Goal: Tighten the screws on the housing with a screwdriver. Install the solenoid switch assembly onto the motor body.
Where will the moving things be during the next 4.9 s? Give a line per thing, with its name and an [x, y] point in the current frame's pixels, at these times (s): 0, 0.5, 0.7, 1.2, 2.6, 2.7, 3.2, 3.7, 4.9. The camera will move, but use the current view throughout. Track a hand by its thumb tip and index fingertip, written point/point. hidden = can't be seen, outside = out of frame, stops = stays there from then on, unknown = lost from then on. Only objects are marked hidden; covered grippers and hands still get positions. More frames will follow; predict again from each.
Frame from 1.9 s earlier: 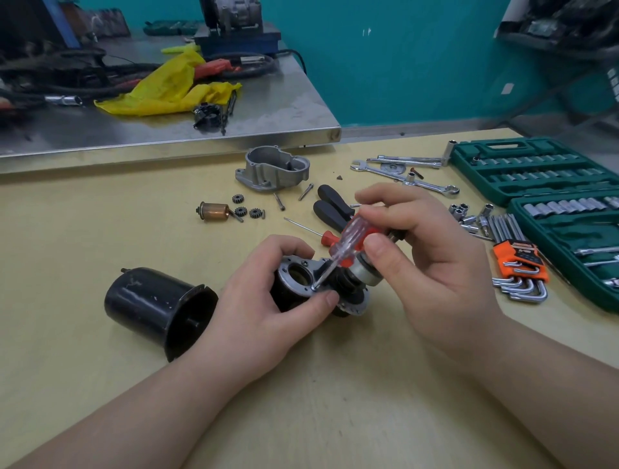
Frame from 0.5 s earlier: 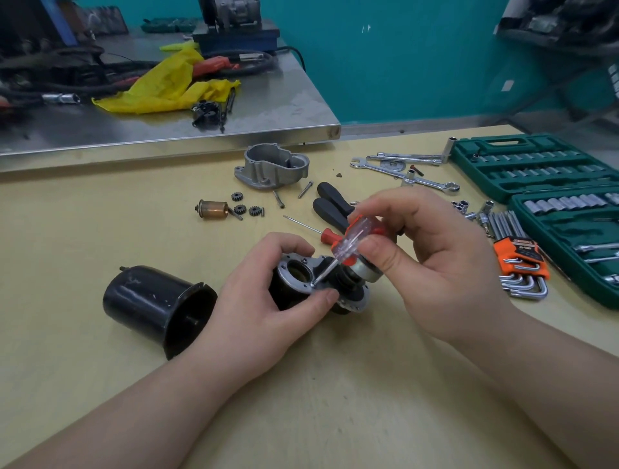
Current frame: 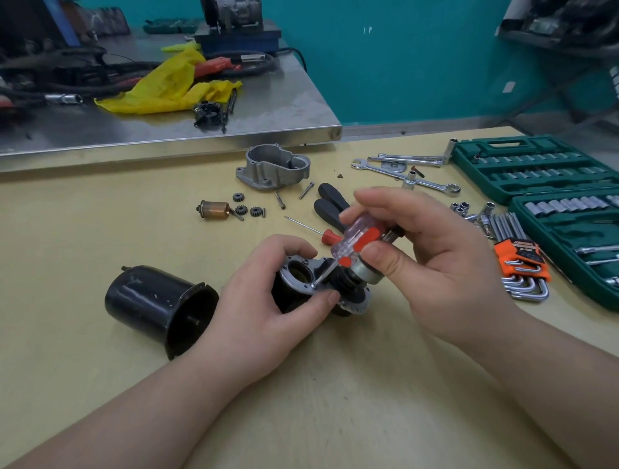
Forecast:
stubby screwdriver with clear red handle: [352, 244] [353, 251] [357, 260] [436, 202] [399, 233] stops
black solenoid and pinion drive assembly: [324, 284] [326, 288] [327, 289] [351, 309] [141, 226] [145, 224] [154, 214] stops
olive fork lever: hidden hidden hidden hidden [296, 314] [295, 314] [289, 322] [290, 319] [315, 259]
copper solenoid plunger: [214, 210] [214, 210] [214, 210] [214, 210] [214, 210] [214, 210] [214, 210] [214, 210] [216, 151]
gray cast aluminum housing: [274, 168] [274, 168] [274, 168] [274, 168] [274, 168] [274, 168] [274, 168] [256, 141] [227, 165]
left hand: [332, 293]/[313, 256] [333, 299]/[317, 258] [334, 301]/[318, 257] [358, 345]/[345, 289] [126, 198]/[125, 224] [125, 200]/[121, 236] [234, 155]/[229, 142] [251, 145]/[249, 138] [241, 176]/[242, 140]
right hand: [363, 242]/[355, 195] [363, 251]/[360, 216] [374, 249]/[367, 221] [458, 180]/[456, 170] [312, 314]/[294, 303] [311, 313]/[294, 302] [306, 322]/[286, 308] [305, 321]/[285, 311] [319, 286]/[307, 242]

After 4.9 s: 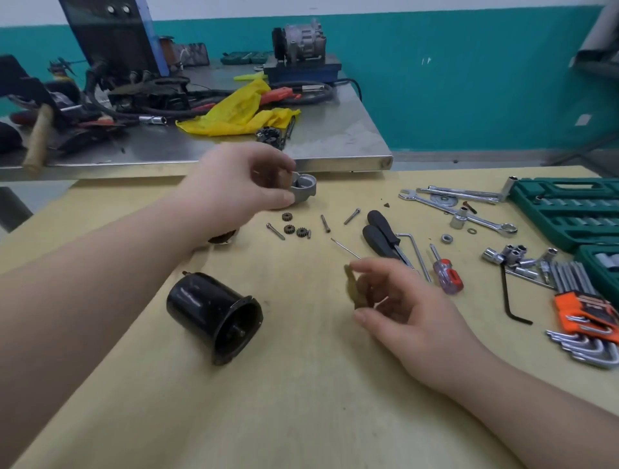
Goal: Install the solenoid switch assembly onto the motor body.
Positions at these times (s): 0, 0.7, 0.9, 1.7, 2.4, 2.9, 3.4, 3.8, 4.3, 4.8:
olive fork lever: [356, 287] [374, 287] [368, 294] [372, 296] [372, 305] [361, 325] [353, 324] [351, 326] [371, 335] [383, 310]
copper solenoid plunger: [276, 178] [337, 326] [321, 314] [335, 320] [346, 331] [342, 335] [339, 340] [331, 346] [343, 343] [353, 311]
left hand: [294, 201]/[299, 168] [360, 365]/[351, 308] [347, 340]/[340, 294] [337, 311]/[350, 303] [343, 323]/[358, 308] unknown
right hand: [358, 314]/[350, 270] [376, 285]/[377, 279] [364, 294]/[366, 284] [367, 287]/[367, 280] [372, 289]/[359, 291] [373, 276]/[332, 288] [368, 313]/[337, 295] [341, 329]/[324, 335] [331, 370]/[335, 329] [342, 347]/[345, 297]

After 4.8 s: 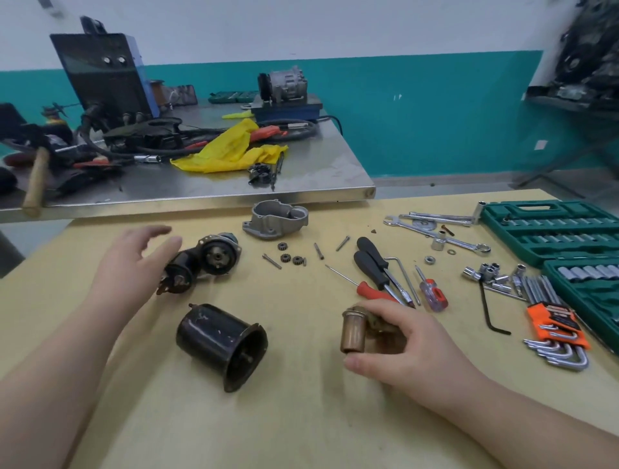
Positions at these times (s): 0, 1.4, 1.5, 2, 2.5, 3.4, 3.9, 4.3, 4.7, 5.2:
black solenoid and pinion drive assembly: [200, 261] [172, 243] [193, 236] [333, 320] [335, 343] [333, 336] [326, 335] [331, 338] [324, 338] [326, 341]
olive fork lever: [380, 329] [396, 332] [406, 331] [394, 310] [374, 316] [360, 347] [354, 356] [352, 356] [355, 361] [355, 370]
copper solenoid plunger: [354, 332] [397, 296] [398, 293] [384, 285] [380, 279] [370, 303] [357, 313] [353, 313] [356, 317] [356, 325]
left hand: [178, 235]/[170, 228] [147, 225]/[162, 187] [165, 232]/[178, 172] [291, 308]/[339, 272] [303, 332]/[338, 292] [308, 323]/[338, 287] [307, 325]/[327, 289] [312, 328]/[331, 290] [301, 331]/[331, 296] [302, 330]/[335, 297]
right hand: [346, 366]/[345, 319] [379, 313]/[371, 282] [381, 304]/[377, 276] [402, 293]/[393, 279] [387, 314]/[390, 281] [363, 327]/[367, 296] [359, 331]/[350, 297] [356, 328]/[344, 304] [359, 333]/[352, 316] [352, 342]/[356, 325]

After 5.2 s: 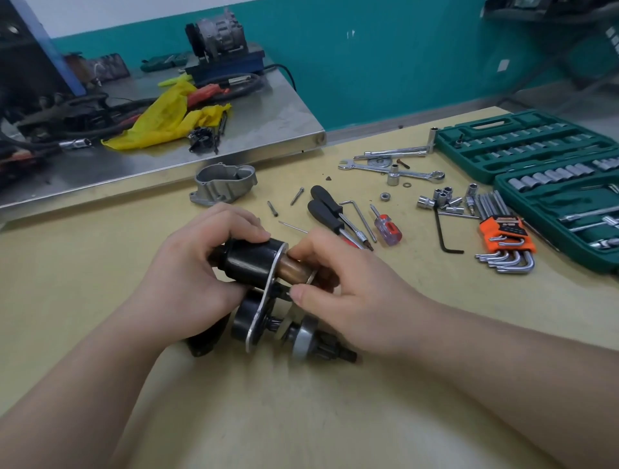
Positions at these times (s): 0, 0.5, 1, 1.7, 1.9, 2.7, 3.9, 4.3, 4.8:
black solenoid and pinion drive assembly: [261, 292] [261, 293] [264, 293] [265, 289] [264, 289] [268, 289] [278, 289] [281, 315] [277, 271]
olive fork lever: [300, 314] [294, 316] [291, 312] [303, 310] [303, 312] [307, 308] [306, 300] [307, 318] [292, 247]
copper solenoid plunger: [296, 271] [296, 267] [296, 263] [298, 265] [296, 266] [299, 264] [297, 258] [292, 276] [263, 237]
left hand: [247, 287]/[267, 247] [247, 288]/[268, 243] [243, 287]/[268, 241] [243, 286]/[264, 239] [245, 285]/[265, 240] [251, 286]/[268, 245] [254, 285]/[260, 242] [256, 308]/[319, 251] [253, 283]/[273, 219]
right hand: [295, 288]/[295, 271] [285, 277]/[292, 275] [288, 274]/[293, 262] [295, 272]/[288, 257] [294, 277]/[287, 263] [295, 269]/[286, 256] [298, 278]/[286, 258] [291, 291]/[289, 265] [344, 213]/[331, 218]

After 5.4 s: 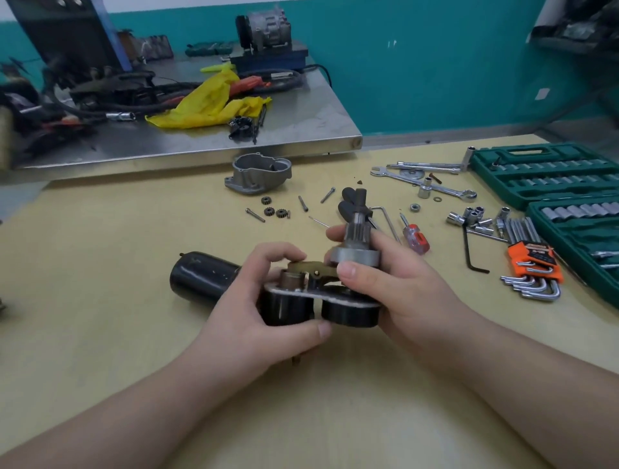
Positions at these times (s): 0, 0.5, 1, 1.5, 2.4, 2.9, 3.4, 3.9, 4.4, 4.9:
black solenoid and pinion drive assembly: [324, 298] [317, 316] [313, 305] [311, 302] [317, 298] [327, 297] [326, 298] [328, 300] [327, 298] [328, 303]
olive fork lever: [317, 269] [319, 294] [311, 286] [310, 282] [316, 275] [313, 270] [309, 270] [311, 270] [313, 270] [321, 278]
copper solenoid plunger: [291, 279] [291, 301] [284, 296] [283, 292] [294, 283] [302, 279] [301, 279] [304, 281] [304, 279] [302, 287]
small steel pivot pin: [288, 214] [288, 214] [290, 213] [303, 218] [344, 236] [319, 269] hidden hidden hidden hidden
left hand: [327, 334]/[304, 253] [322, 336]/[314, 281] [319, 322]/[308, 275] [315, 317]/[307, 277] [324, 298]/[314, 268] [334, 297]/[326, 262] [333, 297]/[326, 263] [333, 299]/[327, 266] [332, 299]/[325, 263] [328, 310]/[326, 272]
right hand: [341, 270]/[328, 235] [344, 209]/[338, 199] [282, 217]/[289, 210] [287, 207]/[289, 212] [344, 240]/[344, 238] [319, 275]/[317, 268] [321, 278]/[317, 274] [322, 282]/[315, 280] [318, 274]/[323, 266] [329, 293]/[345, 198]

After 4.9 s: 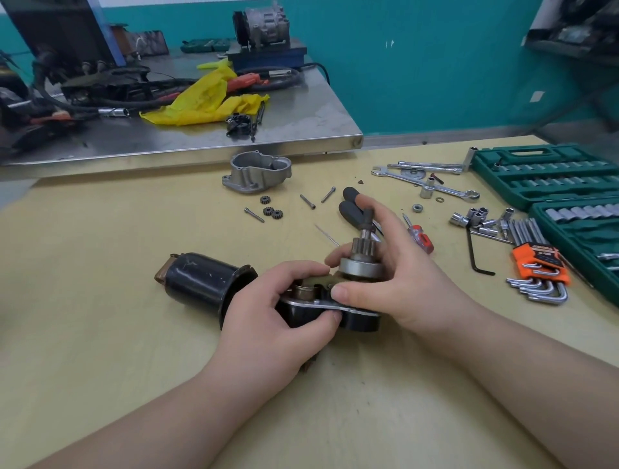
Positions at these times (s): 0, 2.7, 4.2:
olive fork lever: [324, 281] [325, 276] [317, 293]
left hand: [331, 314]/[329, 275] [182, 227]/[174, 202] [328, 306]/[319, 302]
right hand: [332, 297]/[348, 197] [331, 287]/[345, 244] [358, 250]/[345, 258]

